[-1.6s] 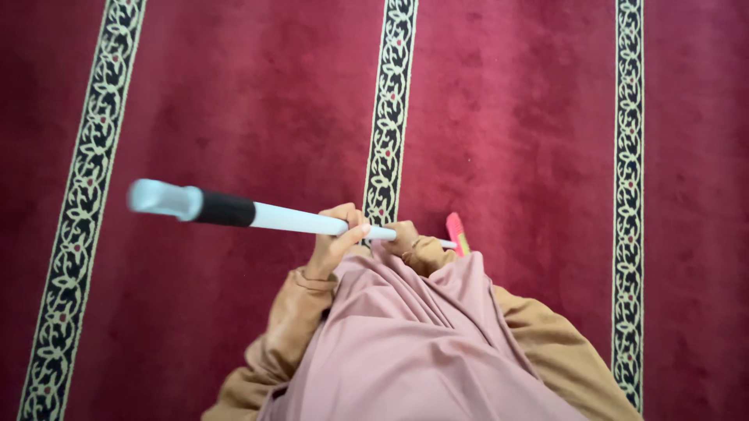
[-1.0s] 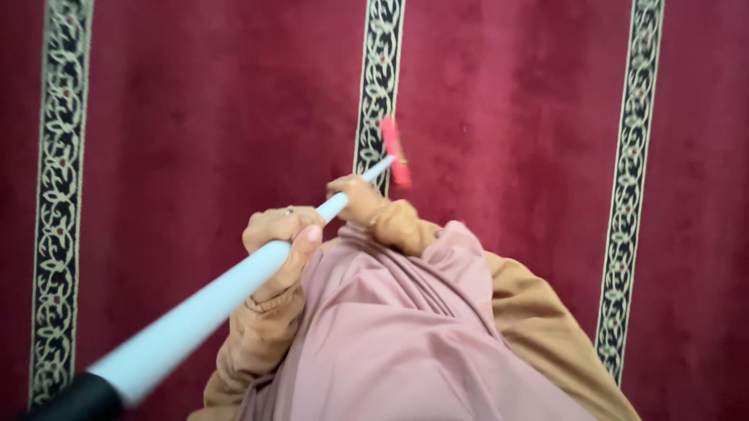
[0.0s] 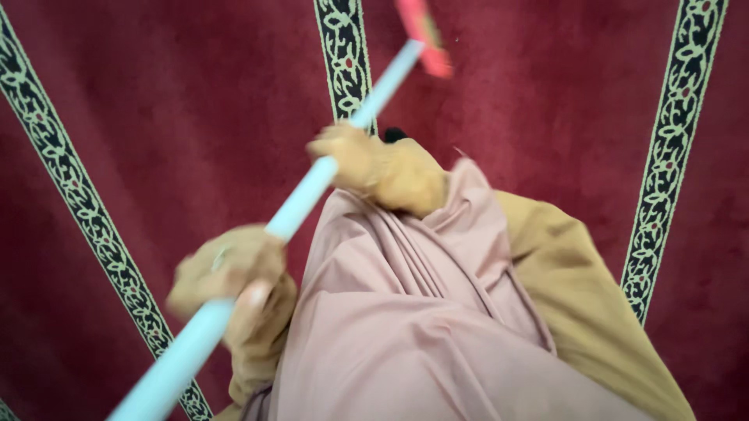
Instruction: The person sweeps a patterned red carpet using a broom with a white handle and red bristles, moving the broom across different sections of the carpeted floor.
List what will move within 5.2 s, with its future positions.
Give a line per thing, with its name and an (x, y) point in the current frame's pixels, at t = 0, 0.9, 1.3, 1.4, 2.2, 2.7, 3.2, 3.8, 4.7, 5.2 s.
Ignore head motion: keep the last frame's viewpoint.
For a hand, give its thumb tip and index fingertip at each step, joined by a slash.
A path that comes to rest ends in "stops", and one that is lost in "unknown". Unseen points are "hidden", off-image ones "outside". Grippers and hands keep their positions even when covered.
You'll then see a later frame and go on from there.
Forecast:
broom with white handle and red bristles: (309, 193) (328, 126) (259, 125) (276, 121) (193, 6) outside (268, 16) outside outside outside
left hand: (260, 246)/(258, 272) (287, 153)/(282, 187) (213, 150)/(213, 176) (233, 162)/(221, 181) (94, 42)/(72, 74) outside outside outside outside outside
right hand: (321, 166)/(326, 161) (334, 116)/(342, 114) (269, 124)/(275, 117) (292, 121)/(296, 113) (224, 32)/(234, 24) outside (279, 45)/(300, 48) (208, 27)/(223, 23) outside outside

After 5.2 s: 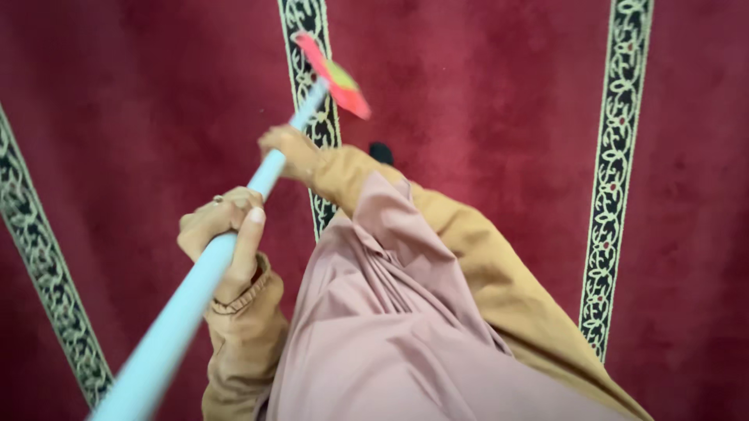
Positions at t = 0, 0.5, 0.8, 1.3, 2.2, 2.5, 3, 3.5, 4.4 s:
broom with white handle and red bristles: (267, 172) (357, 162) (315, 124) (352, 127) (292, 106) (248, 94) (236, 87) (278, 47) (311, 62)
left hand: (260, 210)/(245, 230) (317, 177)/(316, 192) (315, 151)/(299, 153) (318, 120)/(316, 122) (266, 110)/(257, 51) (203, 130)/(181, 125) (224, 118)/(199, 34) (214, 65)/(194, 85) (276, 47)/(268, 45)
right hand: (270, 163)/(275, 159) (352, 152)/(366, 154) (303, 120)/(317, 121) (351, 125)/(361, 126) (291, 115)/(304, 110) (258, 102)/(275, 100) (244, 106)/(258, 102) (285, 52)/(301, 52) (315, 73)/(332, 76)

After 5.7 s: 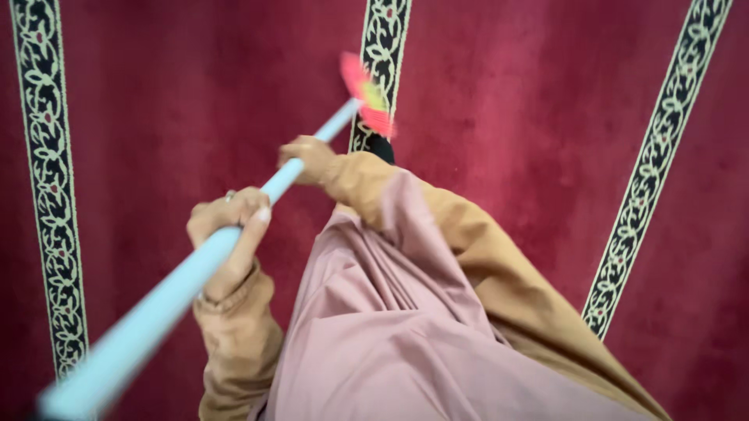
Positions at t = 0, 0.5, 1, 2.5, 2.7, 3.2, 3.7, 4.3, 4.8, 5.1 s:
broom with white handle and red bristles: (283, 178) (354, 153) (267, 107) outside outside outside outside outside outside outside
left hand: (268, 261)/(270, 228) (327, 193)/(326, 194) (258, 98)/(256, 132) outside outside outside outside outside outside outside
right hand: (284, 172)/(287, 166) (359, 149)/(366, 148) (262, 115)/(274, 110) outside outside outside outside outside outside outside

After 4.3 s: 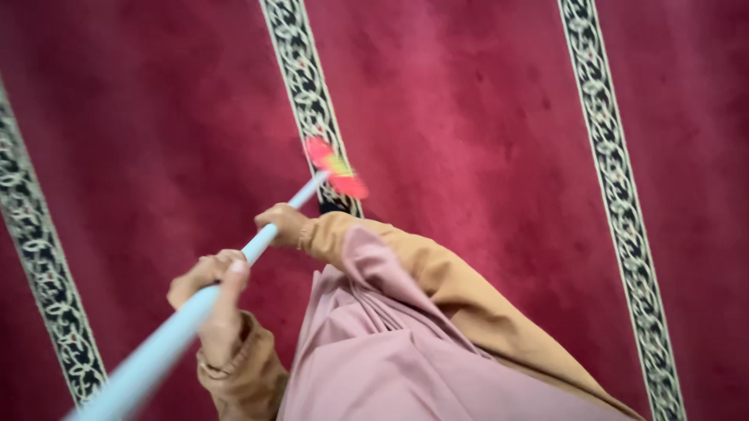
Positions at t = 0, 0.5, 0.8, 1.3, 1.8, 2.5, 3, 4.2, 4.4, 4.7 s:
broom with white handle and red bristles: (260, 242) (248, 208) (215, 198) (261, 158) (158, 117) (113, 90) (191, 62) outside outside outside
left hand: (247, 255)/(239, 261) (182, 228)/(195, 230) (184, 204)/(172, 213) (202, 159)/(183, 162) (75, 99)/(41, 67) (20, 1)/outside (109, 13)/(115, 34) outside outside outside
right hand: (261, 236)/(268, 231) (274, 205)/(279, 200) (230, 212)/(229, 204) (292, 169)/(291, 164) (203, 146)/(205, 140) (160, 139)/(163, 130) (238, 90)/(234, 86) (161, 36)/(154, 26) outside (145, 19)/(143, 8)

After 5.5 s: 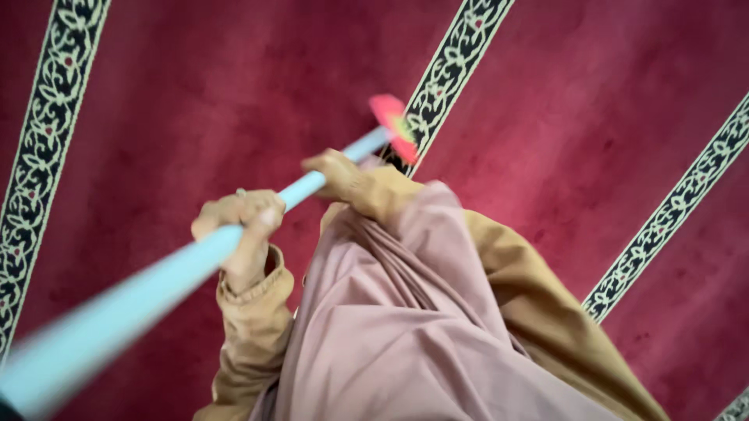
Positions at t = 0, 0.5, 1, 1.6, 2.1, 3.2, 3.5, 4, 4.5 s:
broom with white handle and red bristles: (301, 189) (385, 183) (375, 106) (427, 74) outside outside outside outside outside
left hand: (270, 214)/(265, 225) (387, 243)/(377, 241) (372, 97)/(359, 99) (422, 34)/(396, 40) outside outside outside outside outside
right hand: (312, 185)/(314, 181) (369, 187)/(378, 180) (362, 113)/(368, 111) (420, 89)/(420, 89) (339, 24)/(340, 18) outside/(458, 1) outside outside outside

